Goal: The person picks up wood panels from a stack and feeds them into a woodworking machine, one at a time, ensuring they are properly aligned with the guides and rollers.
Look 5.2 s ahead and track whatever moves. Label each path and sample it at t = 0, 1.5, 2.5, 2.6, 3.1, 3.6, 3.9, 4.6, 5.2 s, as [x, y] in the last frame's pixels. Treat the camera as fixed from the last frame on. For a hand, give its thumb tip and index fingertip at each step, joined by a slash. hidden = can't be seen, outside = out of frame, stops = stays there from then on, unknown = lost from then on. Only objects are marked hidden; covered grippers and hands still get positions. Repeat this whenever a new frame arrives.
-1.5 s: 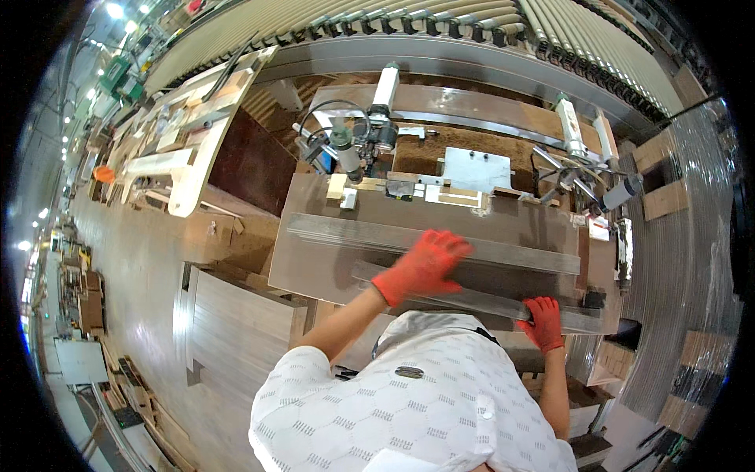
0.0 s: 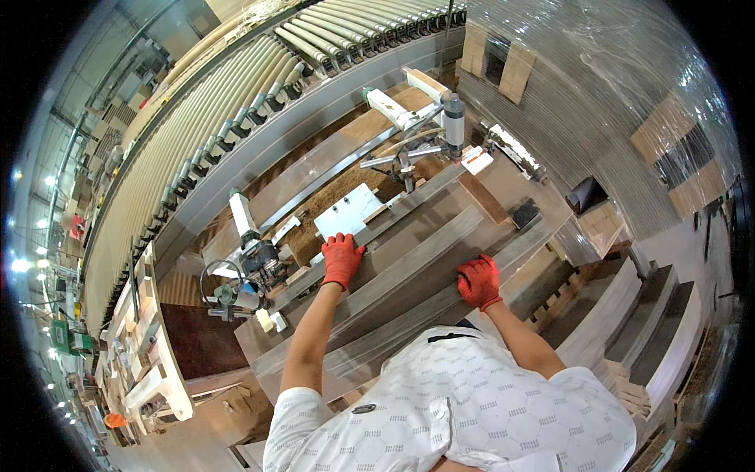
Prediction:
gray wood strip: [369, 232] [369, 231] [367, 229] [370, 231] [367, 231] [367, 230] [374, 230] [364, 243] [370, 260]
left hand: [364, 250]/[350, 241] [373, 240]/[353, 232] [371, 240]/[352, 232] [374, 242]/[354, 233] [371, 243]/[357, 233] [368, 244]/[356, 235] [369, 241]/[361, 237] [364, 250]/[360, 249] [403, 258]/[389, 239]
right hand: [460, 279]/[459, 270] [391, 300]/[379, 273] [387, 286]/[378, 268] [391, 290]/[382, 271] [391, 292]/[382, 272] [392, 294]/[382, 272] [395, 292]/[386, 273] [377, 287]/[367, 257] [462, 221]/[450, 191]

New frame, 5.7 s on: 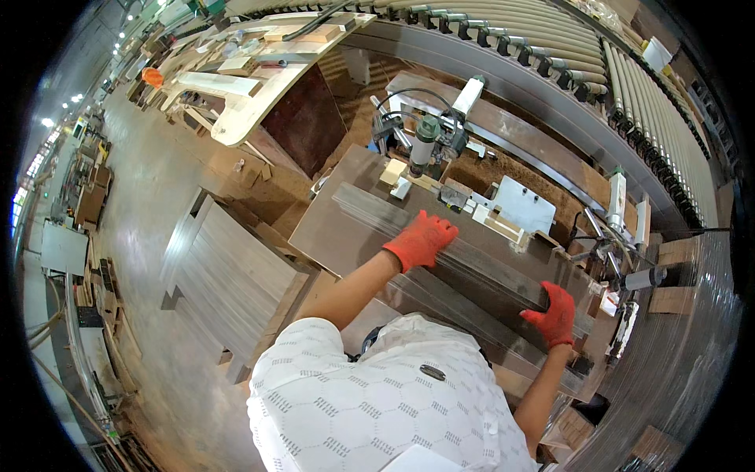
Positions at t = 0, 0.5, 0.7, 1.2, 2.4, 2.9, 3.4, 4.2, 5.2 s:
stack of gray wood strips: [444, 267] [462, 268] [458, 262] [462, 262] [452, 257] [452, 263] [502, 295] stops
gray wood strip: [448, 251] [475, 265] hidden hidden hidden hidden hidden hidden hidden
gray wood strip: [472, 321] [472, 321] [472, 321] [472, 321] [472, 321] [472, 321] [472, 321] [499, 297] [501, 228]
left hand: [437, 255]/[449, 237] [389, 201]/[387, 179] [308, 168]/[313, 166] [353, 191]/[358, 182] [338, 189]/[349, 186] [327, 186]/[338, 185] [347, 178]/[345, 165] [514, 327]/[532, 300] [495, 233]/[498, 217]
right hand: [527, 312]/[545, 287] [569, 311]/[584, 301] [580, 329]/[582, 321] [578, 347]/[579, 337] [587, 333]/[582, 316] [577, 343]/[577, 332] [526, 368]/[554, 351] [568, 371]/[591, 363] [530, 348]/[553, 351]

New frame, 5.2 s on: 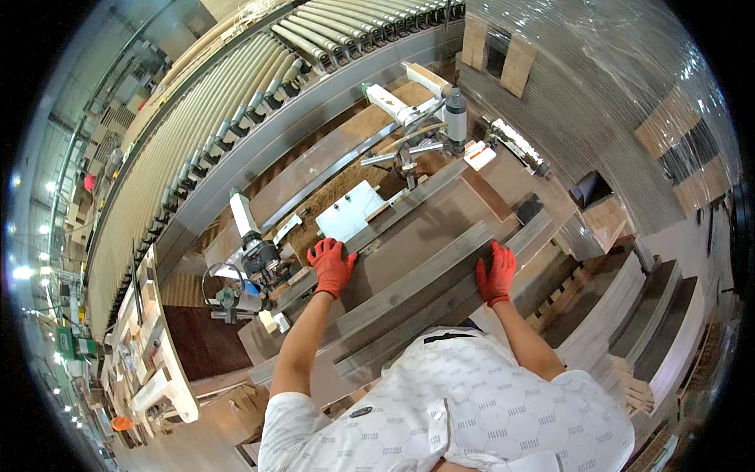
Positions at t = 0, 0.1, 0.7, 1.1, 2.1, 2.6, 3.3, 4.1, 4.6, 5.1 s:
stack of gray wood strips: [392, 296] [392, 296] [392, 296] [392, 296] [392, 296] [392, 296] [392, 296] [392, 296] [392, 296] [368, 320]
gray wood strip: [368, 235] [368, 235] [374, 228] [371, 229] [359, 225] [359, 233] [361, 236] [370, 246] [373, 278] [363, 300]
left hand: [355, 257]/[342, 247] [356, 256]/[343, 246] [371, 244]/[351, 238] [369, 243]/[349, 237] [360, 241]/[339, 237] [361, 247]/[341, 240] [367, 247]/[355, 232] [386, 251]/[376, 236] [389, 300]/[374, 279] [380, 319]/[361, 295]
right hand: [480, 262]/[493, 241] [480, 262]/[492, 241] [467, 271]/[480, 247] [411, 298]/[397, 277] [401, 295]/[390, 277] [400, 300]/[392, 282] [406, 303]/[395, 284] [472, 200]/[480, 166] [513, 174]/[506, 170] [480, 216]/[477, 208]

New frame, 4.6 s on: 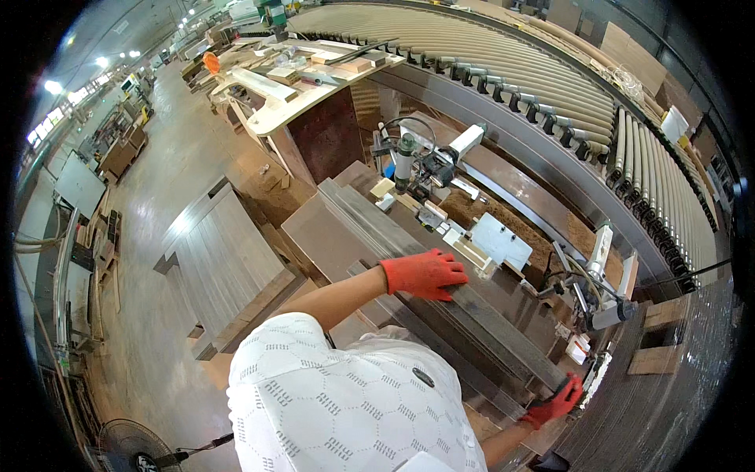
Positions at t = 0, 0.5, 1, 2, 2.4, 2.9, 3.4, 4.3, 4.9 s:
stack of gray wood strips: [425, 297] [419, 285] [421, 282] [442, 295] stops
gray wood strip: [446, 281] [424, 277] hidden hidden hidden hidden hidden hidden hidden
gray wood strip: [454, 358] [454, 358] [438, 350] [507, 296] [497, 279] [495, 269] stops
left hand: [446, 300]/[463, 282] [423, 296]/[444, 273] [429, 302]/[454, 281] [471, 291]/[486, 271] [468, 274]/[482, 260] [473, 263]/[481, 251] stops
right hand: [572, 383]/[574, 376] [531, 364]/[537, 359] [466, 391]/[491, 381] [520, 366]/[538, 366] [502, 390]/[515, 392] [496, 387]/[504, 389] stops

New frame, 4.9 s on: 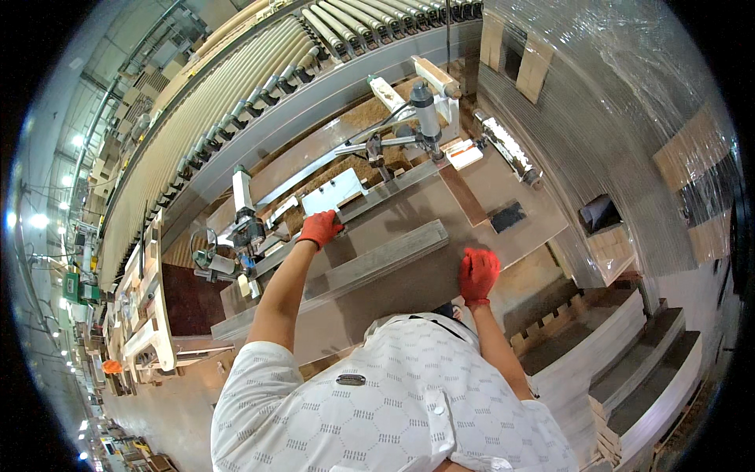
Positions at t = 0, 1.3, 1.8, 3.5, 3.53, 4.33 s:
stack of gray wood strips: [340, 278] [340, 278] [340, 278] [326, 288] [325, 289] [311, 295]
gray wood strip: [352, 211] [350, 215] [351, 215] [324, 275] [322, 278] hidden
left hand: [342, 227]/[331, 220] [345, 230]/[334, 221] [346, 230]/[336, 221] [332, 288]/[322, 268] [330, 292]/[320, 272] [224, 321]/[231, 316]
right hand: [466, 258]/[467, 251] [369, 281]/[363, 254] [371, 281]/[367, 256] [487, 191]/[485, 185] [482, 196]/[480, 190] [469, 209]/[455, 200]

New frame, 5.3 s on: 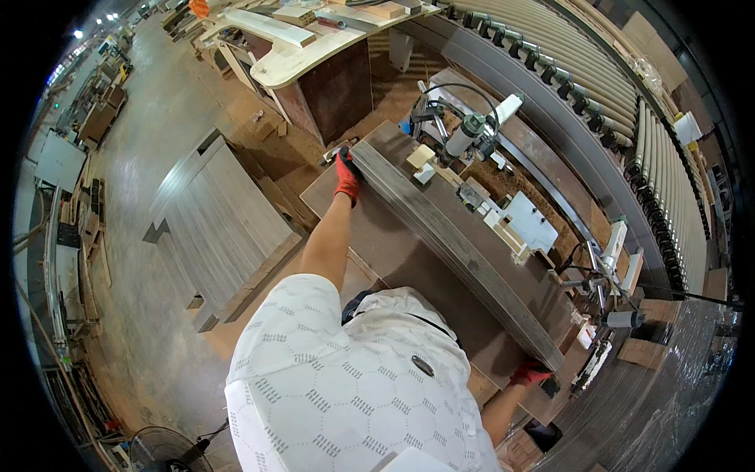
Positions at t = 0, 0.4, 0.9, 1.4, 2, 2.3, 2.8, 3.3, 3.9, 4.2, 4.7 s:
stack of gray wood strips: [454, 251] [467, 255] [466, 253] [461, 252] [503, 315] [482, 314] [443, 327] [450, 335] [457, 369] [441, 334] [400, 276]
left hand: [342, 146]/[348, 152] [362, 148]/[377, 147] [371, 144]/[379, 145] [370, 135]/[380, 153] [527, 207]/[523, 217] [525, 237]/[520, 245] [521, 274]/[517, 280] [525, 307]/[522, 308] [539, 332]/[536, 322] [484, 273]/[488, 263] [383, 203]/[392, 207]
right hand: [553, 362]/[555, 351] [552, 382]/[552, 365] [563, 370]/[563, 346] [558, 357]/[562, 342] [522, 355]/[546, 344] [504, 355]/[522, 346] [451, 379]/[477, 376] [444, 374]/[474, 362] [451, 362]/[477, 341] [445, 359]/[457, 344] [445, 399]/[446, 381]

